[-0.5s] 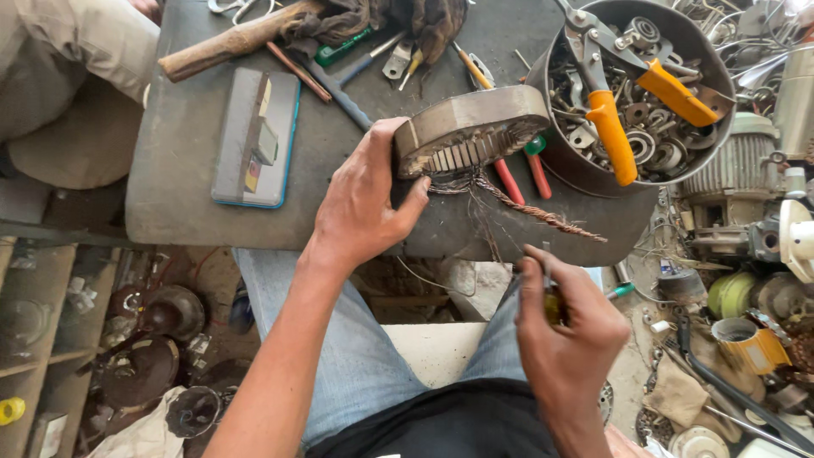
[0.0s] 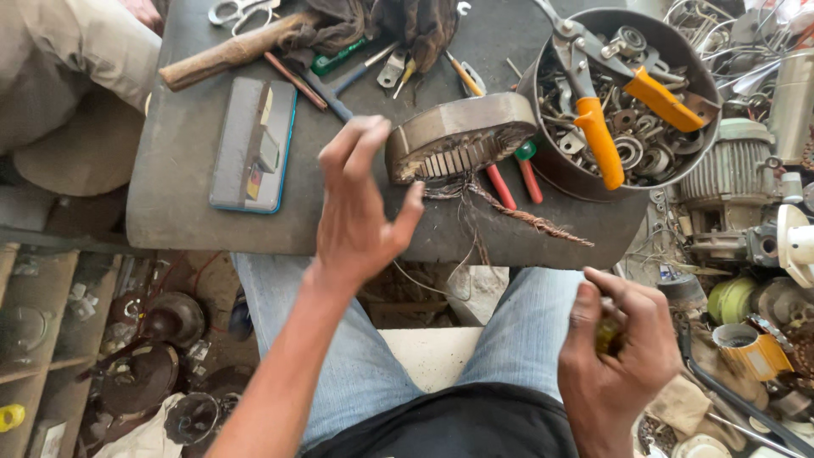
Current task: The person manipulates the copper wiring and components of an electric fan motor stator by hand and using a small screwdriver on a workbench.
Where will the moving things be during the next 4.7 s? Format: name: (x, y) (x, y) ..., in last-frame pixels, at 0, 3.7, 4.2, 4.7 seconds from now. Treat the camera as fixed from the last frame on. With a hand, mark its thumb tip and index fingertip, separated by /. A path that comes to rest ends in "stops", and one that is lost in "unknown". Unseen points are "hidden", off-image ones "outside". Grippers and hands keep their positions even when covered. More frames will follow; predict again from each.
bundle of loose copper wire strands: (477, 237) (477, 237) (492, 258) (508, 279)
left hand: (412, 190)/(381, 139) (453, 265)/(440, 285) (484, 260)/(506, 243) (502, 292)/(493, 254)

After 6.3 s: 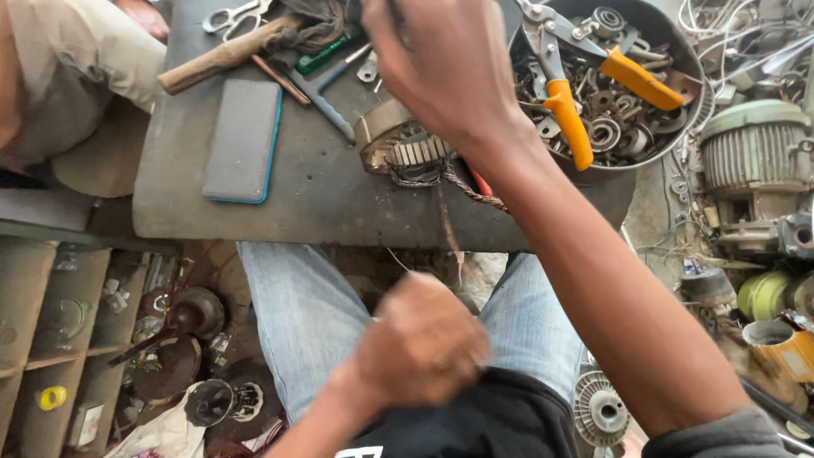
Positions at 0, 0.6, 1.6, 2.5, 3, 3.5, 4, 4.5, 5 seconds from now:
small yellow-handled screwdriver: hidden (416, 210) (411, 206) (433, 209) (403, 218) (405, 217) (405, 205) (402, 218) (404, 199)
left hand: (483, 348)/(468, 342) (396, 190)/(348, 105) (392, 184)/(344, 105) (387, 183)/(348, 100) (389, 188)/(342, 101) (389, 188)/(345, 104) (391, 178)/(345, 102) stops

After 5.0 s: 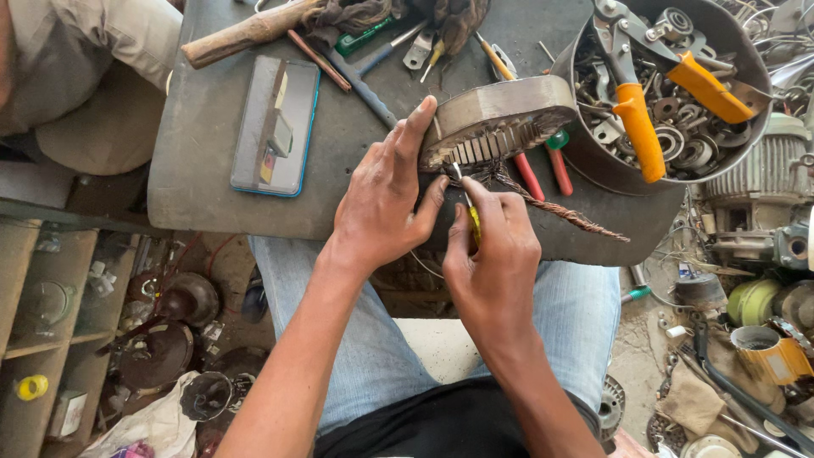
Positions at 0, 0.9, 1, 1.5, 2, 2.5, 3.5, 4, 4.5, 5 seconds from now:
small yellow-handled screwdriver: (471, 211) (506, 206) (490, 186) (530, 199) (501, 186) (613, 255) (519, 232) (498, 226) (480, 216) (477, 213)
bundle of loose copper wire strands: hidden hidden hidden (492, 228) (496, 235) (501, 243) stops
right hand: (461, 212)/(466, 177) (493, 192)/(494, 168) (478, 169)/(480, 144) (498, 185)/(498, 177) (475, 173)/(490, 145) (574, 220)/(586, 209) (506, 218)/(505, 189) (469, 232)/(485, 184) (467, 219)/(469, 187) (470, 221)/(462, 189)

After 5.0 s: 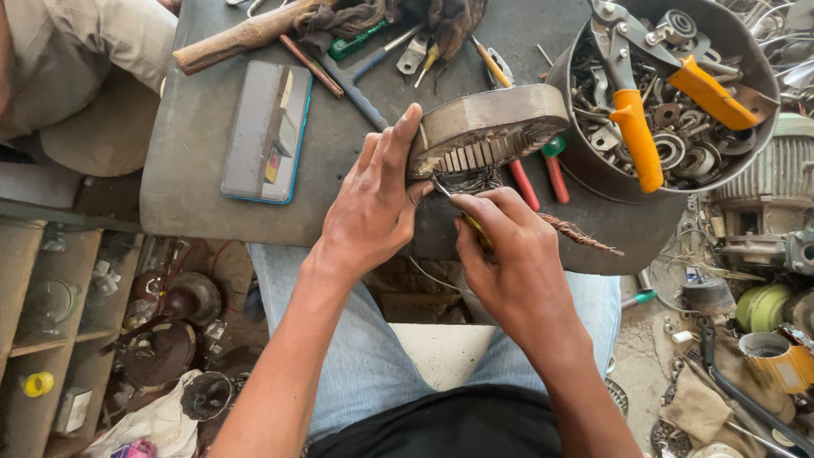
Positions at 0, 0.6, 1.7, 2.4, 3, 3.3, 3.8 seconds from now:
small yellow-handled screwdriver: (468, 219) (464, 200) (471, 206) (457, 197) (471, 195) (525, 161) (503, 219)
left hand: (425, 189)/(410, 107) (421, 190)/(408, 114) (440, 199)/(409, 111) (440, 195)/(408, 110) stops
right hand: (461, 227)/(453, 195) (483, 216)/(464, 189) (472, 212)/(466, 192) (463, 186)/(462, 181) (472, 196)/(473, 179) (512, 169)/(511, 153) (490, 196)/(526, 155)

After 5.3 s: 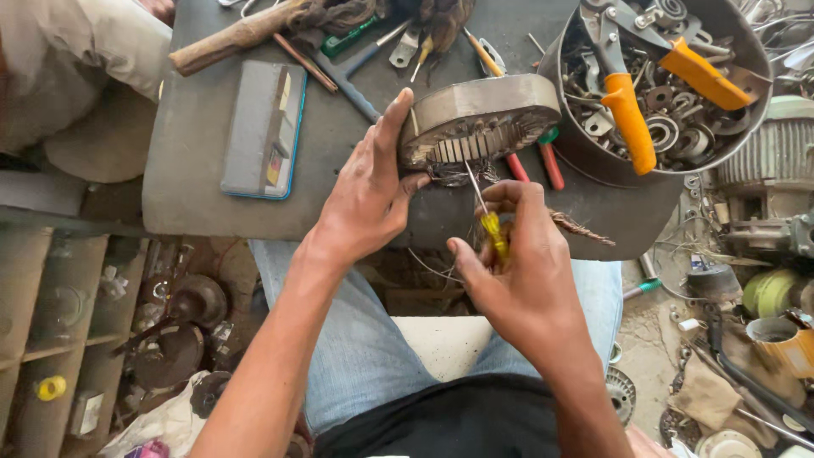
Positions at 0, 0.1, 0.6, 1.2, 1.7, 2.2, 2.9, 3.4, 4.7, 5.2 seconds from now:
small yellow-handled screwdriver: (488, 219) (474, 225) (466, 207) (454, 193) (453, 192) (456, 200) (455, 202) (462, 207) (447, 175) (469, 197)
left hand: (418, 182)/(398, 96) (419, 181)/(401, 95) (418, 175)/(401, 93) (421, 176)/(402, 90) (433, 181)/(396, 88) (428, 173)/(391, 85) (430, 173)/(390, 86) (432, 173)/(392, 87) (434, 166)/(395, 90) (434, 178)/(399, 96)
right hand: (460, 238)/(489, 195) (461, 234)/(476, 207) (456, 210)/(456, 183) (457, 209)/(455, 182) (465, 188)/(455, 200) (450, 194)/(456, 194) (443, 186)/(454, 185) (449, 188)/(455, 188) (448, 168)/(440, 180) (467, 206)/(468, 209)

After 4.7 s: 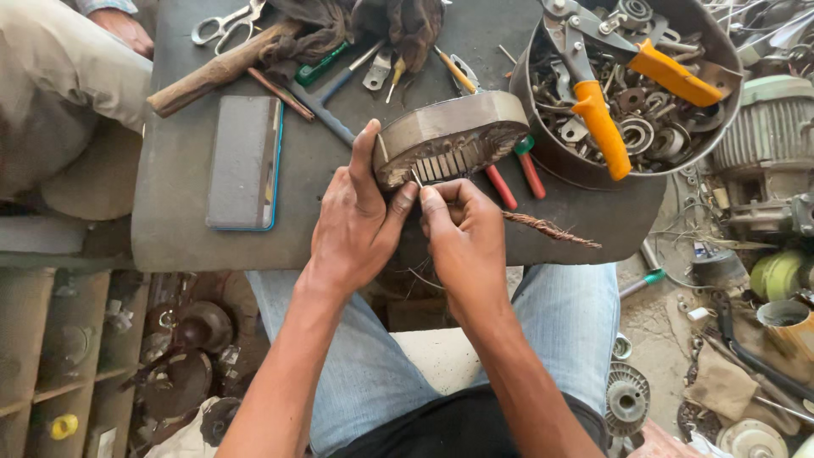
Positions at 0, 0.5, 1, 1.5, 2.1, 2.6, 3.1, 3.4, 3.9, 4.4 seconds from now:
small yellow-handled screwdriver: (426, 195) (447, 216) (447, 216) (415, 191) (438, 202) (427, 188) (427, 187) stops
left hand: (412, 188)/(365, 119) (412, 199)/(369, 124) (412, 204)/(367, 124) (405, 197)/(366, 126) (409, 202)/(375, 124) (403, 208)/(376, 131) (405, 200)/(382, 160) (405, 199)/(381, 161) (404, 200)/(376, 163) (406, 198)/(376, 156)
right hand: (426, 188)/(419, 200) (446, 225)/(449, 228) (438, 210)/(432, 175) (414, 181)/(424, 170) (425, 189)/(435, 160) (417, 198)/(437, 188) (414, 185)/(444, 184) (415, 177)/(441, 176) (408, 170)/(436, 178) (415, 167)/(437, 173)

